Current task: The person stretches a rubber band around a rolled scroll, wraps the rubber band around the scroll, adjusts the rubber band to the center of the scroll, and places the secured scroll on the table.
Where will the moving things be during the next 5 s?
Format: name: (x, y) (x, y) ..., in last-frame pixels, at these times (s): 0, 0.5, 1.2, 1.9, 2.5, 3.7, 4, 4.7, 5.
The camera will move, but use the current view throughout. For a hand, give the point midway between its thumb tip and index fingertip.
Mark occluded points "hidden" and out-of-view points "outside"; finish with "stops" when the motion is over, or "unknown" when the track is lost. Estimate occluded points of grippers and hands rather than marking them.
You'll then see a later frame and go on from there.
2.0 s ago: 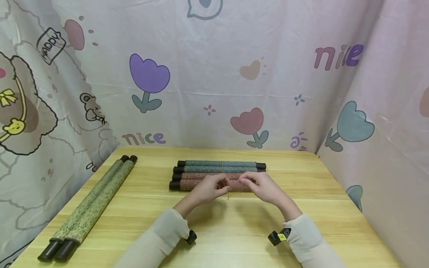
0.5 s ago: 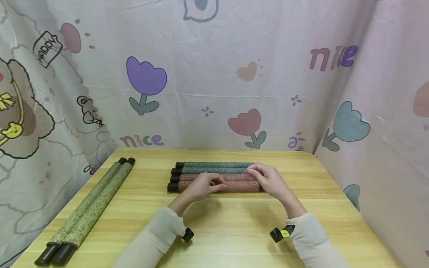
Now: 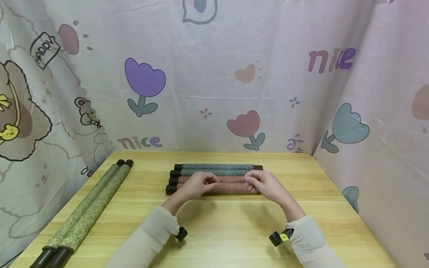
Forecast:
green patterned scroll: (90, 207) (90, 207) (90, 207) (90, 207) (93, 200) (96, 197) (105, 190) (127, 180) (141, 179)
thin yellow rubber band: (232, 182) (230, 183) (222, 182) (252, 187) (253, 192) (258, 189) (251, 190) stops
left hand: (215, 187) (212, 189) (194, 187) (149, 177) (124, 178) (99, 190) (109, 182) (137, 175) (148, 176)
right hand: (241, 183) (239, 182) (241, 179) (247, 179) (249, 180) (252, 180) (251, 181) (247, 180) (243, 180)

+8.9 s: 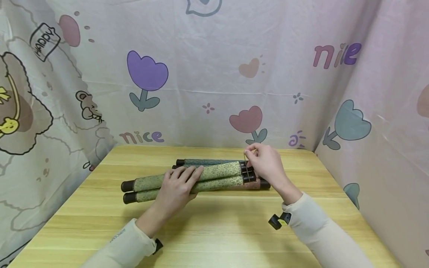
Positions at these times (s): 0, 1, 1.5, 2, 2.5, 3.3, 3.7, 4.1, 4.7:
green patterned scroll: (190, 182) (189, 179) (193, 176) (195, 173) (201, 171) (190, 178) (192, 182) (191, 184) (195, 189)
thin yellow rubber band: (247, 170) (249, 167) (247, 158) (246, 151) (246, 146) (238, 151) (240, 158) (242, 162) (246, 169)
left hand: (195, 182) (195, 180) (195, 177) (196, 173) (202, 170) (195, 175) (196, 179) (196, 182) (202, 188)
right hand: (240, 152) (243, 153) (248, 154) (258, 152) (247, 155) (252, 161) (252, 159) (250, 162) (245, 171)

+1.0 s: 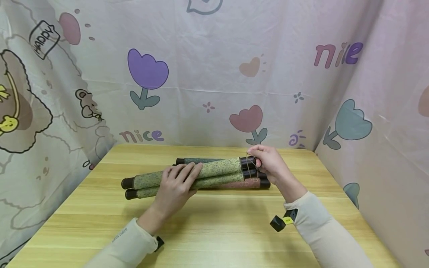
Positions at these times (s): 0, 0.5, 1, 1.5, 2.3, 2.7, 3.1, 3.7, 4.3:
green patterned scroll: (190, 179) (194, 176) (196, 172) (201, 170) (191, 177) (192, 181) (191, 184) (195, 188) (197, 193)
thin yellow rubber band: (249, 166) (247, 158) (247, 151) (247, 146) (239, 150) (241, 157) (242, 161) (246, 169) (243, 183)
left hand: (195, 179) (195, 177) (196, 173) (203, 170) (195, 174) (196, 178) (197, 181) (202, 187) (207, 191)
right hand: (244, 153) (249, 153) (258, 152) (247, 154) (252, 160) (253, 159) (250, 161) (245, 171) (239, 174)

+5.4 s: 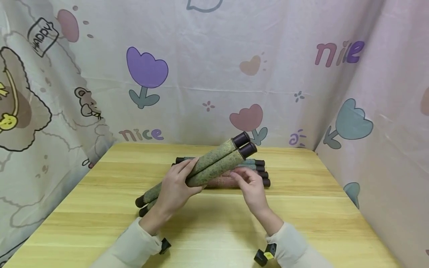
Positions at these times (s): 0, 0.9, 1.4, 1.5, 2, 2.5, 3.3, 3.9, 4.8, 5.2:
green patterned scroll: (196, 175) (192, 181) (194, 186) (194, 187) (196, 193) (198, 193) (199, 194) (202, 195) (217, 186) (218, 188)
thin yellow rubber band: (237, 153) (237, 169) (237, 179) (238, 181) (240, 190) (241, 192) (241, 192) hidden hidden hidden
left hand: (198, 174) (198, 181) (199, 187) (199, 188) (204, 194) (204, 195) (205, 196) (208, 198) (197, 188) (192, 189)
right hand: (228, 174) (240, 171) (239, 180) (238, 182) (238, 192) (234, 194) (237, 194) (230, 198) (244, 191) (248, 192)

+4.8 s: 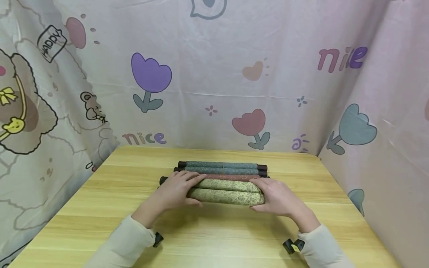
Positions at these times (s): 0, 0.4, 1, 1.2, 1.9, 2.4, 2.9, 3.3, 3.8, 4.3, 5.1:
green patterned scroll: (219, 191) (220, 192) (221, 191) (221, 192) (220, 194) (222, 194) (222, 193) (223, 195) (225, 195) (224, 193) (225, 197)
thin yellow rubber band: hidden hidden (260, 192) (260, 193) (258, 194) (256, 195) (256, 195) (255, 195) (254, 195) (253, 195) (250, 196)
left hand: (199, 192) (193, 193) (190, 193) (191, 194) (191, 196) (192, 195) (192, 196) (193, 197) (195, 196) stops
right hand: (247, 196) (250, 197) (256, 194) (256, 195) (246, 198) (252, 196) (251, 197) (245, 199) (244, 198) (249, 196) (239, 203)

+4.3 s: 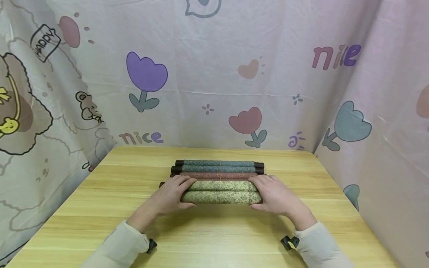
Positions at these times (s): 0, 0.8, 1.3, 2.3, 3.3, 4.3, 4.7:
green patterned scroll: (221, 191) (222, 195) (222, 194) (227, 196) (229, 197) stops
thin yellow rubber band: (249, 192) (247, 194) (245, 195) hidden hidden (241, 198) (240, 197)
left hand: (191, 194) (193, 197) (193, 196) (196, 198) (198, 198) (199, 200) (200, 201)
right hand: (246, 194) (236, 200) (240, 197) (233, 199) (235, 200) (236, 200) (229, 202)

